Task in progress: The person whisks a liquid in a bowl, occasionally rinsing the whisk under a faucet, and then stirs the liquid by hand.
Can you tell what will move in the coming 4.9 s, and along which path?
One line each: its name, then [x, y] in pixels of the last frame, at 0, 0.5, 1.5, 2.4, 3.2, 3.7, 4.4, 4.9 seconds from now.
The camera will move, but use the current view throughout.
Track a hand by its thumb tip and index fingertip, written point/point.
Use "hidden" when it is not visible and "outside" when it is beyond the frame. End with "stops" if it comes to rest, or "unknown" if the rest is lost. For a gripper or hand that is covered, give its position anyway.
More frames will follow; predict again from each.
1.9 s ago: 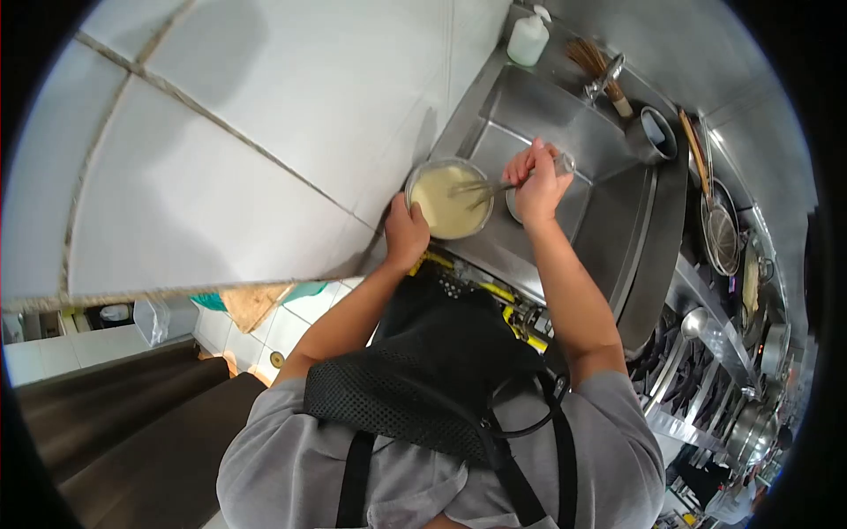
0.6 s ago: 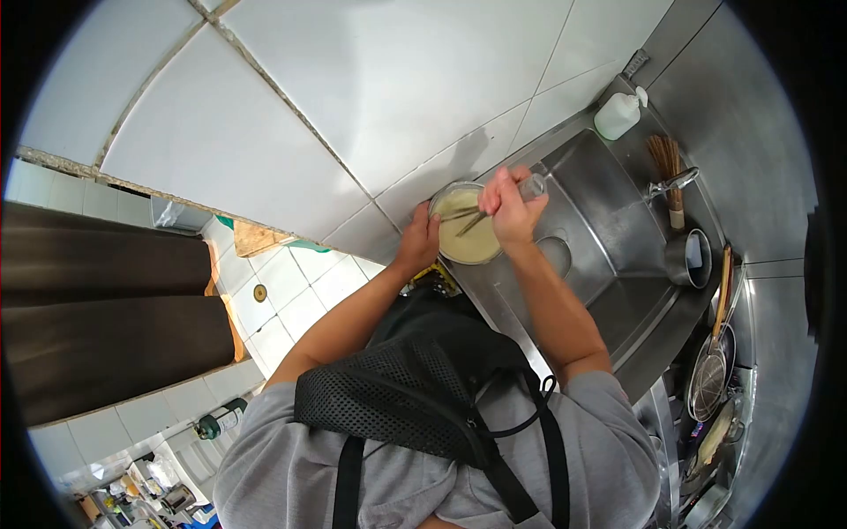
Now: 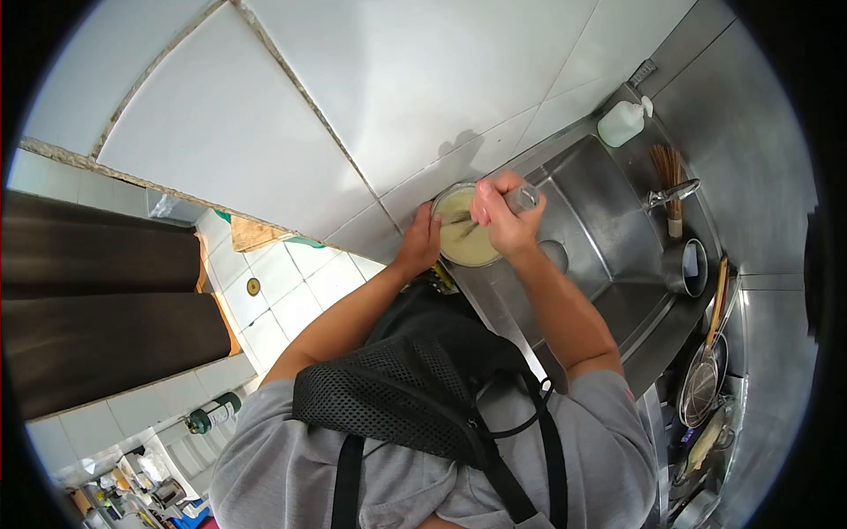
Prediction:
metal whisk: [486, 212] [488, 196] [526, 198] [523, 204] [529, 198] [529, 195] [523, 204] [519, 207]
right hand: [483, 178]/[488, 197] [495, 154]/[501, 175] [559, 152]/[558, 174] [538, 148]/[546, 168] [541, 150]/[550, 165] [530, 151]/[539, 163] [535, 152]/[542, 166] [528, 158]/[532, 174]

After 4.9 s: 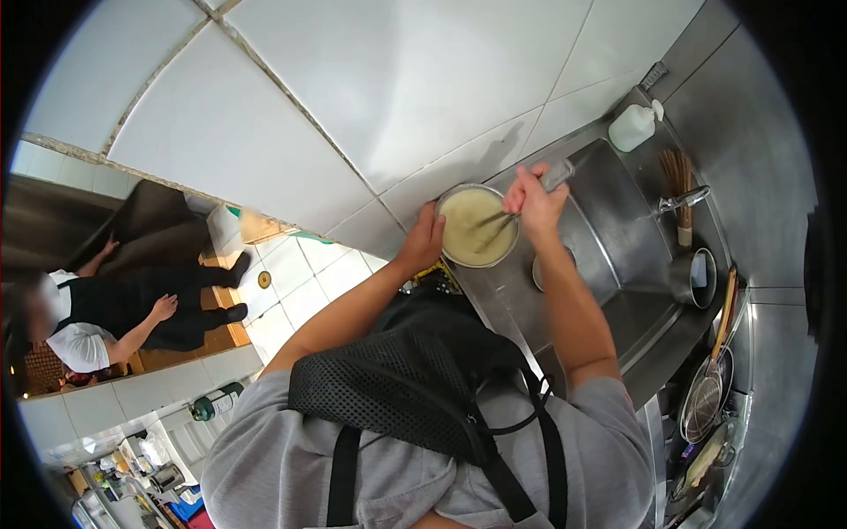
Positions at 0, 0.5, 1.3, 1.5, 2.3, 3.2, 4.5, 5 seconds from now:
metal whisk: [519, 208] [514, 205] [512, 205] [512, 200] [513, 202] [527, 194] [497, 221] [497, 220]
right hand: [529, 159]/[533, 175] [518, 162]/[524, 177] [508, 158]/[521, 173] [525, 153]/[533, 167] [523, 146]/[530, 161] [537, 149]/[542, 165] [497, 183]/[504, 197] [502, 184]/[503, 192]

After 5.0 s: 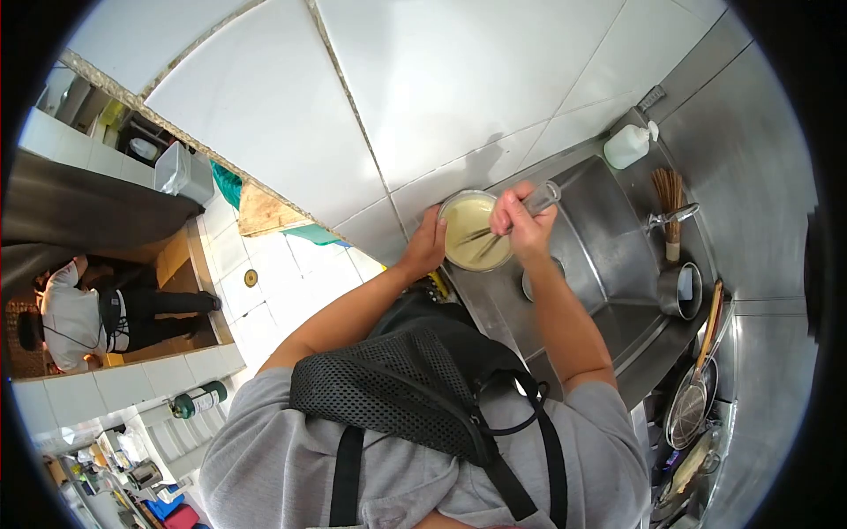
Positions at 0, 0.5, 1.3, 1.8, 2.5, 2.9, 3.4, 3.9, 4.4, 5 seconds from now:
metal whisk: [504, 225] [523, 205] [531, 201] [531, 201] [512, 207] [476, 208] [521, 256] [507, 261] [523, 248] [505, 246]
right hand: [511, 190]/[511, 198] [536, 165]/[536, 180] [557, 163]/[555, 182] [545, 159]/[548, 175] [524, 159]/[527, 175] [453, 196]/[469, 199] [511, 259]/[521, 251] [507, 273]/[508, 270] [555, 220]/[545, 239] [493, 247]/[499, 252]

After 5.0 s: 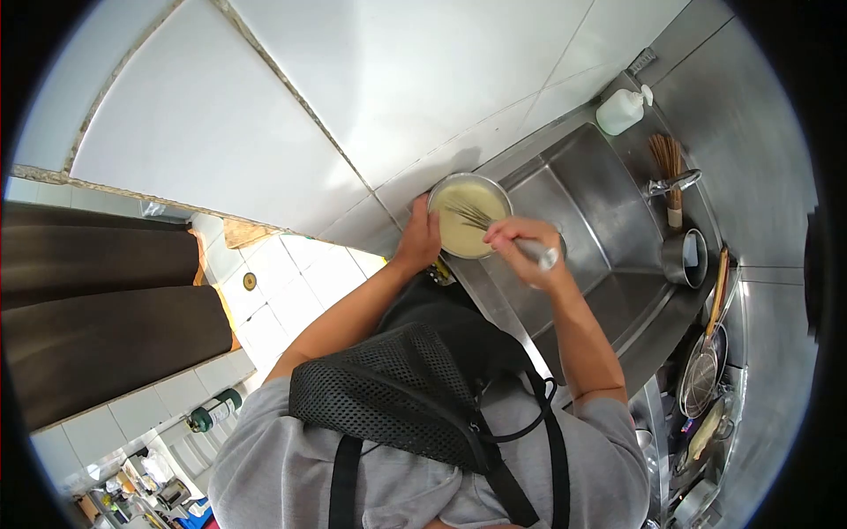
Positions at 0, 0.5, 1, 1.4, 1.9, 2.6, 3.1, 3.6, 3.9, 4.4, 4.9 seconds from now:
metal whisk: [503, 234] [508, 221] [507, 223] [520, 208] [480, 254] [520, 226] [523, 208] [484, 248] [521, 228] [520, 227] [529, 244]
left hand: [435, 207]/[432, 188] [436, 208]/[432, 190] [436, 208]/[431, 188] [435, 208]/[430, 191] [436, 208]/[432, 189] [435, 207]/[430, 190] [436, 209]/[431, 190] [434, 211]/[430, 195] [435, 211]/[428, 194] [437, 207]/[434, 190] [446, 201]/[449, 183]
right hand: [490, 237]/[498, 241] [494, 204]/[505, 217] [506, 215]/[504, 223] [518, 164]/[526, 182] [458, 278]/[475, 272] [544, 207]/[536, 221] [537, 162]/[542, 182] [471, 269]/[487, 263] [513, 230]/[520, 239] [539, 227]/[537, 213] [528, 216]/[524, 191]

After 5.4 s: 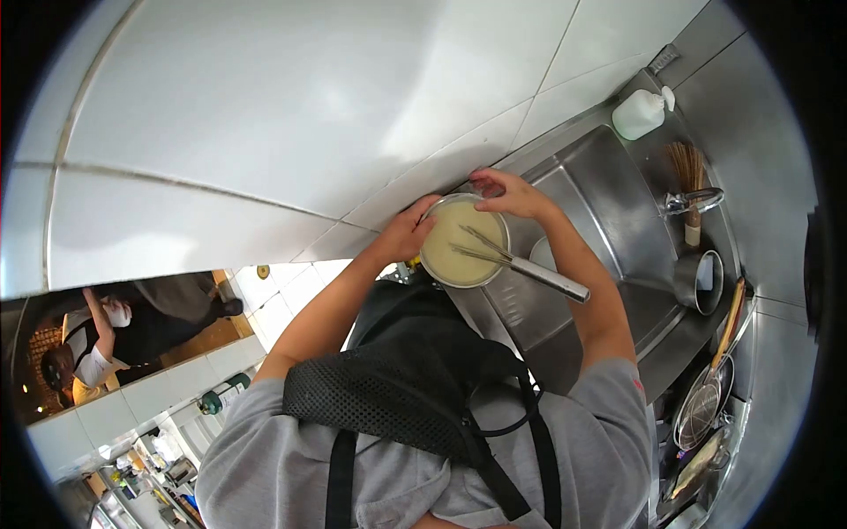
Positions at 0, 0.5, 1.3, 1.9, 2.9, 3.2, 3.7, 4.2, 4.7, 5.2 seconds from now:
metal whisk: [516, 263] [516, 263] [516, 263] [516, 263] [516, 263] [516, 263] [516, 263] [516, 263] [516, 263] [515, 238]
right hand: [477, 203]/[472, 176] [573, 181]/[569, 189] [663, 193]/[656, 207] [640, 199]/[638, 211] [704, 200]/[695, 181] [707, 195]/[697, 174] [676, 199]/[684, 191] [618, 239]/[627, 233] [512, 284]/[525, 240] [550, 209]/[545, 232]

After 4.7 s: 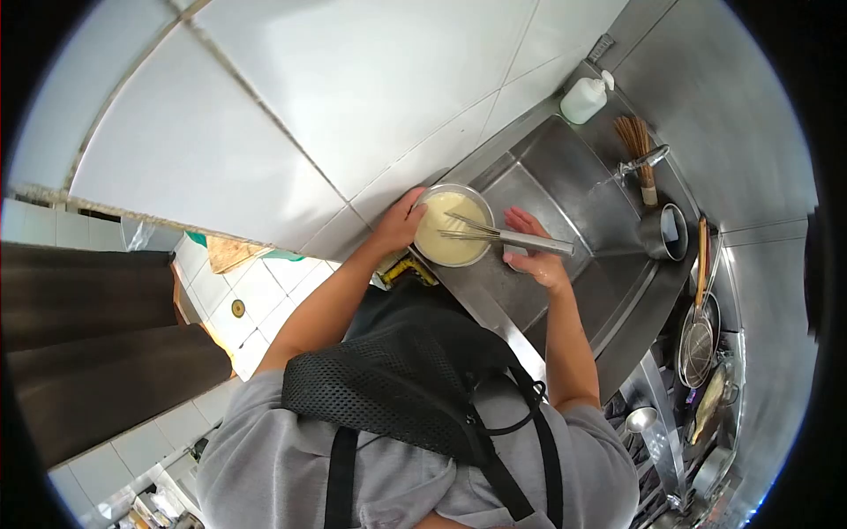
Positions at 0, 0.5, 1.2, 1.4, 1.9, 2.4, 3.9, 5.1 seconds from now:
metal whisk: [506, 237] [500, 209] [508, 204] [492, 205] [491, 196] [505, 195] [486, 181] [494, 182]
right hand: [504, 250]/[507, 213] [527, 177]/[526, 197] [520, 156]/[525, 181] [498, 165]/[504, 189] [487, 161]/[498, 183] [510, 151]/[518, 172] [481, 148]/[486, 166] [484, 150]/[495, 169]

